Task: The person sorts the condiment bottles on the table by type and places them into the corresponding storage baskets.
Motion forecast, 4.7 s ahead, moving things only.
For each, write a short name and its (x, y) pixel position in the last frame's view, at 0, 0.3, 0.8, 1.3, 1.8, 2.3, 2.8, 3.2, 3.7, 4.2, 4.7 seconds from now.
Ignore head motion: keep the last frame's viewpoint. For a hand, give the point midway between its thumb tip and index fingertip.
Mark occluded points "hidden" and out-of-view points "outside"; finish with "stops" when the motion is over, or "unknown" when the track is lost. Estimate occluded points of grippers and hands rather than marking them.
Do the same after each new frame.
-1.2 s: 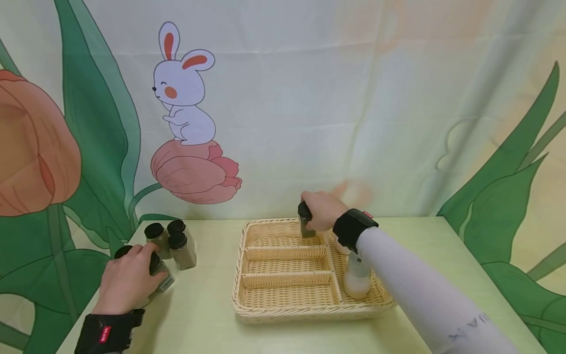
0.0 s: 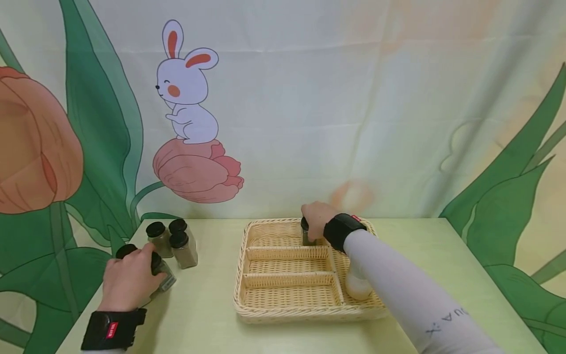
black-capped jar of gray spice: (164, 273) (164, 273) (164, 273) (164, 273) (164, 270) (167, 267) (175, 262) (185, 262) (198, 263) (209, 264) (224, 272)
left hand: (164, 260) (162, 261) (161, 263) (162, 263) (164, 259) (168, 257) (177, 254) (189, 253) (203, 253) (212, 254) (226, 261)
right hand: (307, 228) (307, 229) (307, 231) (307, 230) (308, 229) (310, 227) (312, 230) (313, 226) (307, 231) (291, 245) (281, 257)

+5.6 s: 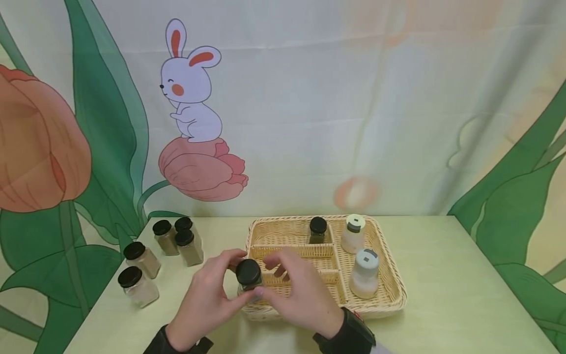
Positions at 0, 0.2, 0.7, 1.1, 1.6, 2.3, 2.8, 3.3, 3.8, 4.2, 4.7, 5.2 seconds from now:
black-capped jar of gray spice: (250, 280) (253, 282) (260, 284) (265, 285) (267, 285) (267, 285) (268, 282) (275, 271) (279, 249) (277, 234) (278, 224) (278, 223)
left hand: (253, 269) (255, 271) (260, 275) (263, 277) (265, 277) (265, 279) (263, 276) (257, 271) (232, 268) (194, 273) (157, 270) (146, 269)
right hand: (259, 273) (257, 276) (259, 278) (260, 280) (261, 281) (262, 281) (263, 278) (270, 261) (276, 240) (275, 225) (275, 216) (275, 214)

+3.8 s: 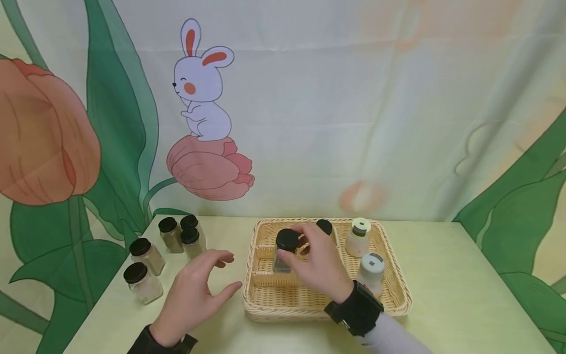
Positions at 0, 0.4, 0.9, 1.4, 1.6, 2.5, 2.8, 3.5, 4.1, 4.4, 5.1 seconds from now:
black-capped jar of gray spice: (286, 250) (284, 234) (284, 225) (283, 224) (283, 223) (275, 229) stops
left hand: (238, 267) (200, 271) (162, 267) (151, 266) (151, 265) (150, 268) (152, 273) (152, 277) stops
right hand: (282, 240) (281, 226) (282, 216) (281, 215) (281, 215) (272, 224) stops

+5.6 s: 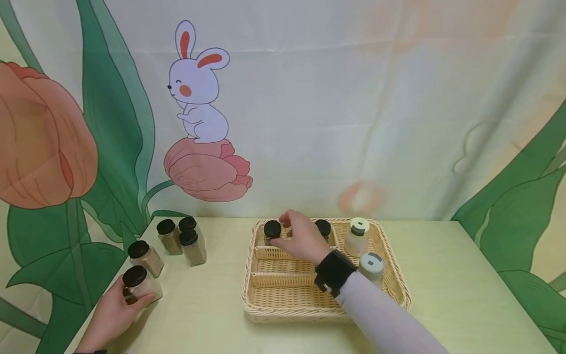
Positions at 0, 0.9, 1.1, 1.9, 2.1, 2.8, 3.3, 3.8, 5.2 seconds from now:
black-capped jar of white seasoning: (142, 284) (153, 280) (158, 277) (210, 260) (226, 258) (285, 266) (304, 277) (309, 281) (311, 280)
left hand: (153, 282) (166, 275) (172, 272) (220, 260) (237, 258) (292, 269) (310, 280) stops
right hand: (275, 230) (298, 244) (302, 249) (309, 261) stops

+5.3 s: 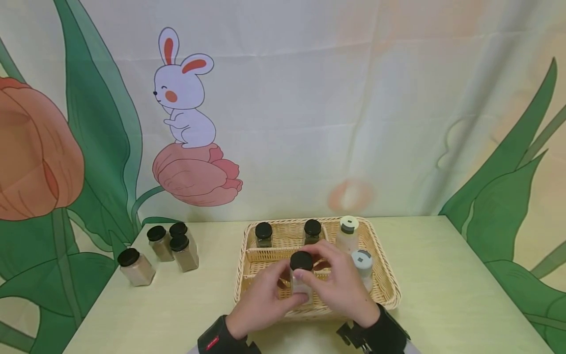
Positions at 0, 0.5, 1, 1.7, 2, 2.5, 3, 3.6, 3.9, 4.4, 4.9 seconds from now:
black-capped jar of white seasoning: (302, 275) (305, 272) (309, 267) (315, 252) (317, 251) (318, 251) (318, 252) stops
left hand: (304, 277) (299, 273) (287, 265) (254, 261) (231, 257) (196, 248) (177, 244) (157, 243) (155, 246) (152, 250) (147, 250)
right hand: (296, 259) (299, 255) (303, 249) (310, 237) (313, 237) (313, 237) (314, 238) (313, 241) (313, 243) (312, 246) (311, 249)

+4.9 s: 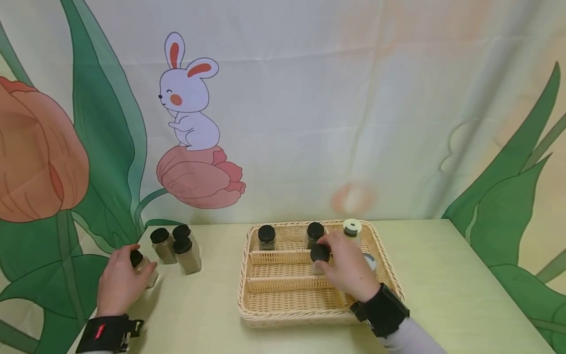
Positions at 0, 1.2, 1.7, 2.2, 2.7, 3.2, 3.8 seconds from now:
left hand: (150, 252) (147, 255) (146, 255) (146, 256) (144, 253) (145, 257) (148, 263)
right hand: (314, 252) (314, 254) (314, 253) (314, 253) (313, 255) (315, 259) (315, 263)

